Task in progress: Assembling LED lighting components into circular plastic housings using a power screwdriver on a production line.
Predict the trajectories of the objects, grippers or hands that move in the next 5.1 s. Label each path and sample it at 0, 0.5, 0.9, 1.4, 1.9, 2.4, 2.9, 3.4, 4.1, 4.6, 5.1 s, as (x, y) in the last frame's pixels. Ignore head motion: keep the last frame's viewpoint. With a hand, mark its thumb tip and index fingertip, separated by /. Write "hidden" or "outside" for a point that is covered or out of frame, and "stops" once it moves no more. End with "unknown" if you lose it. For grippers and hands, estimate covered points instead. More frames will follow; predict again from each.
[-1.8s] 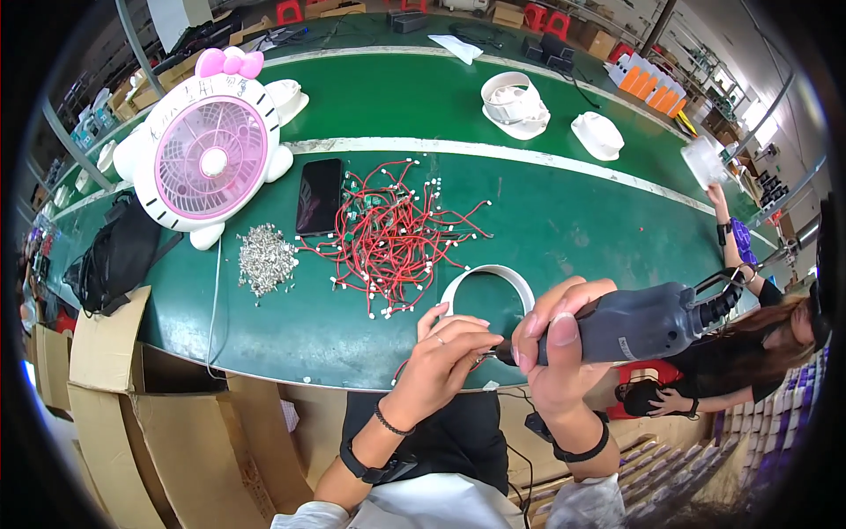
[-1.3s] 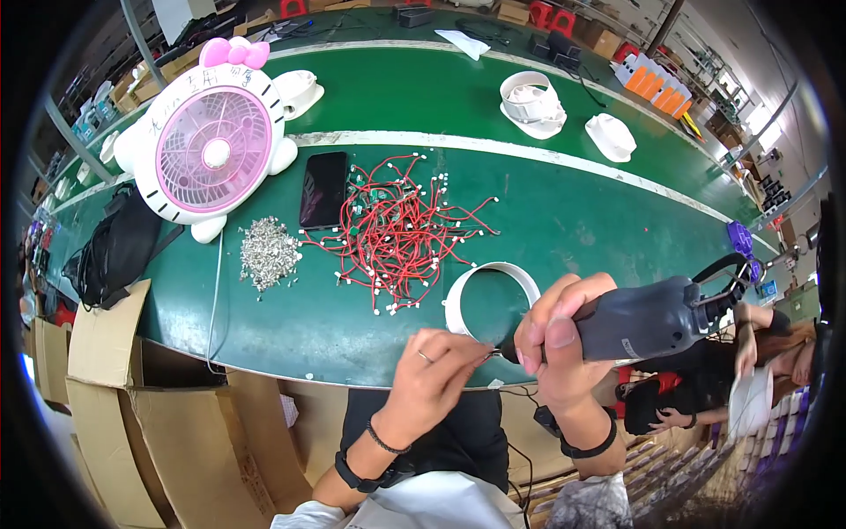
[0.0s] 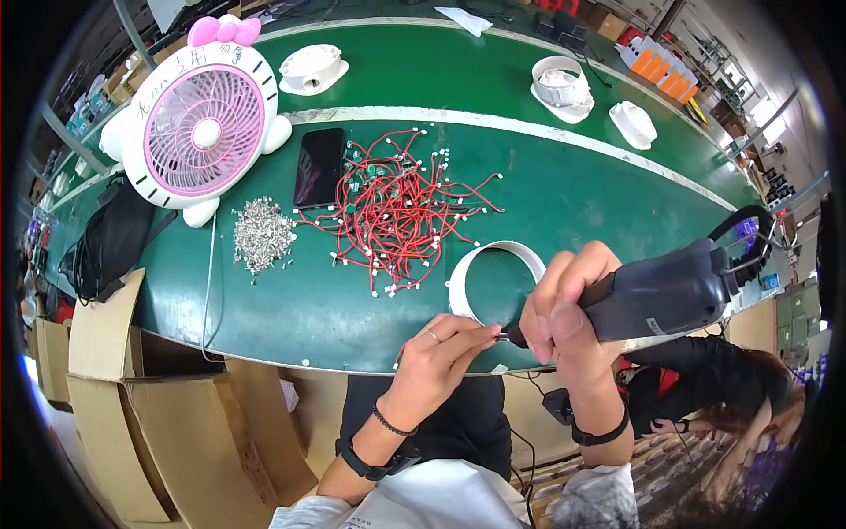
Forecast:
dark grey power screwdriver: (641, 298) hidden (755, 275) (812, 216) stops
white plastic ring with red wire: (497, 284) (502, 286) (498, 290) (494, 286) (497, 286) (500, 166) (465, 90) (399, 8) (402, 40) (451, 32) (451, 32)
left hand: (484, 346)/(494, 329) (494, 343)/(496, 329) (420, 312)/(422, 301) (488, 346)/(499, 329) (458, 280)/(461, 253) (354, 281)/(348, 258) (354, 298)/(356, 289) (361, 307)/(341, 307) (370, 301)/(353, 296) (358, 296)/(361, 288) (356, 302)/(358, 290)
right hand: (525, 317)/(565, 300) (559, 302)/(574, 300) (599, 277)/(646, 242) (509, 321)/(515, 319) (501, 322)/(514, 320) (488, 199)/(516, 196) (472, 114)/(492, 110) (403, 54)/(405, 46) (419, 67)/(417, 48) (431, 314)/(438, 275) (493, 327)/(513, 294)

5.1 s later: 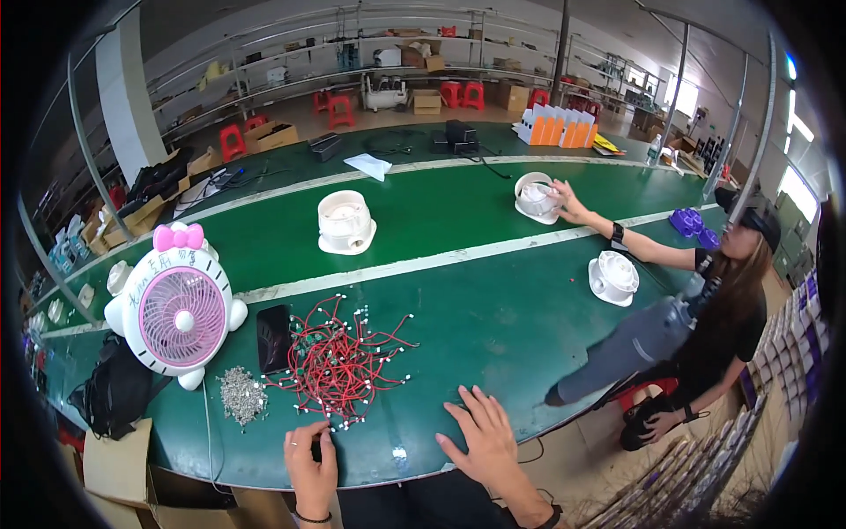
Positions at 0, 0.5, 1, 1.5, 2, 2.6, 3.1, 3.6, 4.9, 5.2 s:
left hand: (325, 440)/(324, 430) (348, 446)/(333, 420) (349, 448)/(334, 420) (341, 442)/(330, 422) (333, 438)/(328, 425) (338, 440)/(333, 427) (348, 440)/(344, 434) (353, 445)/(350, 437) (341, 442)/(338, 427) (338, 444)/(337, 432)
right hand: (443, 437)/(452, 407) (451, 444)/(459, 412) (456, 442)/(463, 409) (450, 438)/(459, 404) (273, 362)/(272, 346) (457, 495)/(405, 489) (369, 448)/(334, 458) (348, 462)/(312, 459) (332, 429)/(295, 427) (377, 406)/(339, 413)

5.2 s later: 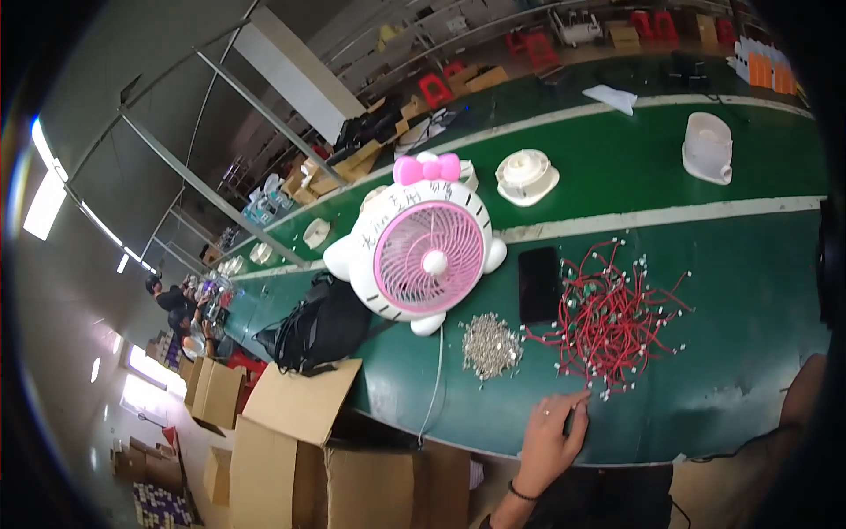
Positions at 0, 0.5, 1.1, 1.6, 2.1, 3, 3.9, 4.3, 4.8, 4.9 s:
white plastic ring with red wire: (464, 175) (464, 175) (464, 175) (464, 175) (504, 153) (694, 393) (698, 376) (702, 375) stops
left hand: (583, 406)/(586, 392) (579, 404)/(583, 393) (578, 401)/(581, 389) (579, 414)/(576, 396) (584, 409)/(589, 402) (669, 447)/(668, 432) (670, 437)/(673, 428) (686, 441)/(696, 418) (686, 440)/(696, 419) unknown

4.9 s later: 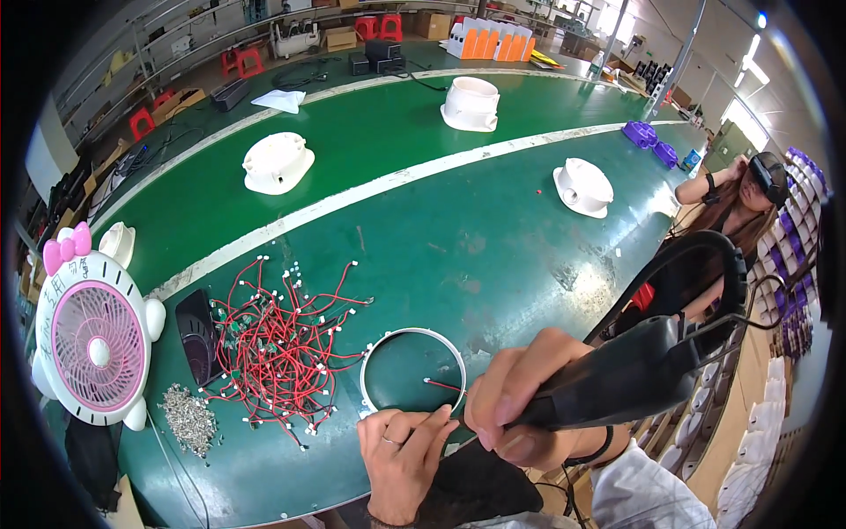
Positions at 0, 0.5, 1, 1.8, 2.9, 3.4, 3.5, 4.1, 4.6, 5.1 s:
dark grey power screwdriver: (601, 380) (594, 412) (573, 393) (579, 357) (592, 374) (567, 366) (568, 370) (552, 382) (555, 374) (562, 378)
white plastic ring with red wire: (414, 373) (421, 371) (413, 380) (408, 380) (411, 381) (401, 395) (401, 398) (403, 384) stops
right hand: (486, 472)/(500, 412) (490, 505)/(491, 456) (455, 482)/(476, 442) (476, 450)/(478, 407) (466, 464)/(483, 428) (454, 451)/(463, 409) (445, 454)/(459, 413) (418, 472)/(437, 431) (426, 459)/(439, 417) (427, 468)/(438, 423)

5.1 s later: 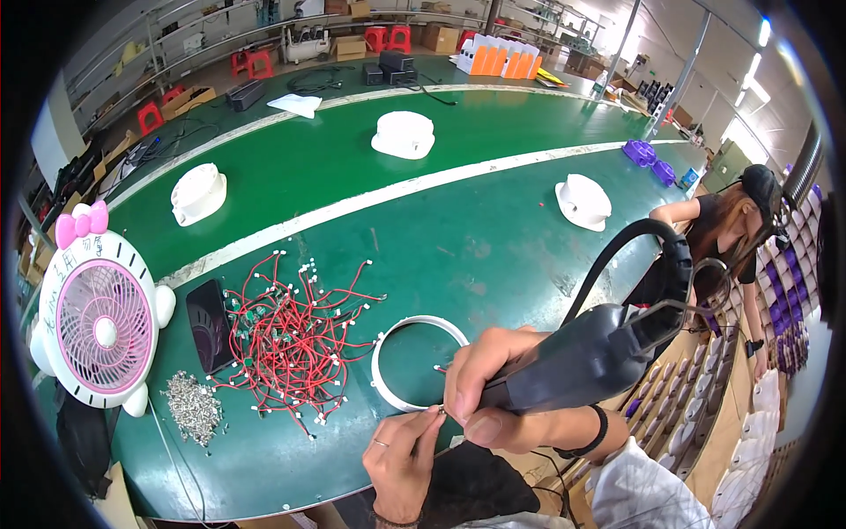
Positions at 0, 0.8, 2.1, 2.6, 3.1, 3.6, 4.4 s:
dark grey power screwdriver: (566, 364) (553, 363) (661, 250) stops
white plastic ring with red wire: (420, 364) (408, 367) (422, 352) (417, 364) (283, 394) (324, 175) (378, 131)
white plastic ring with red wire: hidden hidden hidden (112, 231) (112, 231) (112, 231) (140, 225)
left hand: (439, 422)/(431, 412) (441, 416)/(427, 413) (422, 407)/(427, 386) (419, 406)/(424, 389) (317, 445)/(302, 417) (288, 418)/(264, 394) (310, 434)/(294, 411)
right hand: (450, 437)/(458, 398) (426, 416)/(457, 391) (438, 412)/(456, 387) (465, 378)/(486, 364) (329, 365)/(330, 305) (330, 185)/(368, 191) (177, 249)/(167, 238)

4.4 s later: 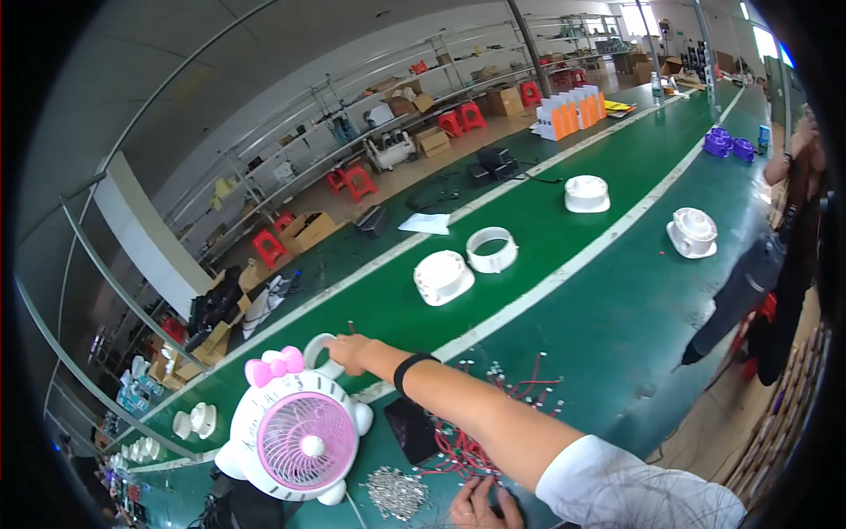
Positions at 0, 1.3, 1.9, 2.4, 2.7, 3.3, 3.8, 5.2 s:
dark grey power screwdriver: (738, 298) (738, 298) (748, 324) (704, 406) (705, 411) (709, 401) (719, 391) (709, 404)
white plastic ring with red wire: (324, 356) (610, 438) (598, 437) (593, 437) (593, 437) (598, 438) (605, 437) (595, 437)
left hand: (502, 495)/(490, 480) (613, 475)/(602, 458) (616, 470)/(611, 464) (618, 467)/(612, 458) (619, 467)/(614, 456) (625, 462)/(621, 455) (610, 462)/(611, 454) (614, 472)/(615, 468)
right hand: (353, 367)/(341, 358) (721, 335)/(755, 274) (716, 374)/(706, 320) (631, 467)/(642, 431) (631, 470)/(642, 433) (633, 454)/(646, 430) (666, 441)/(662, 418) (640, 456)/(648, 432)

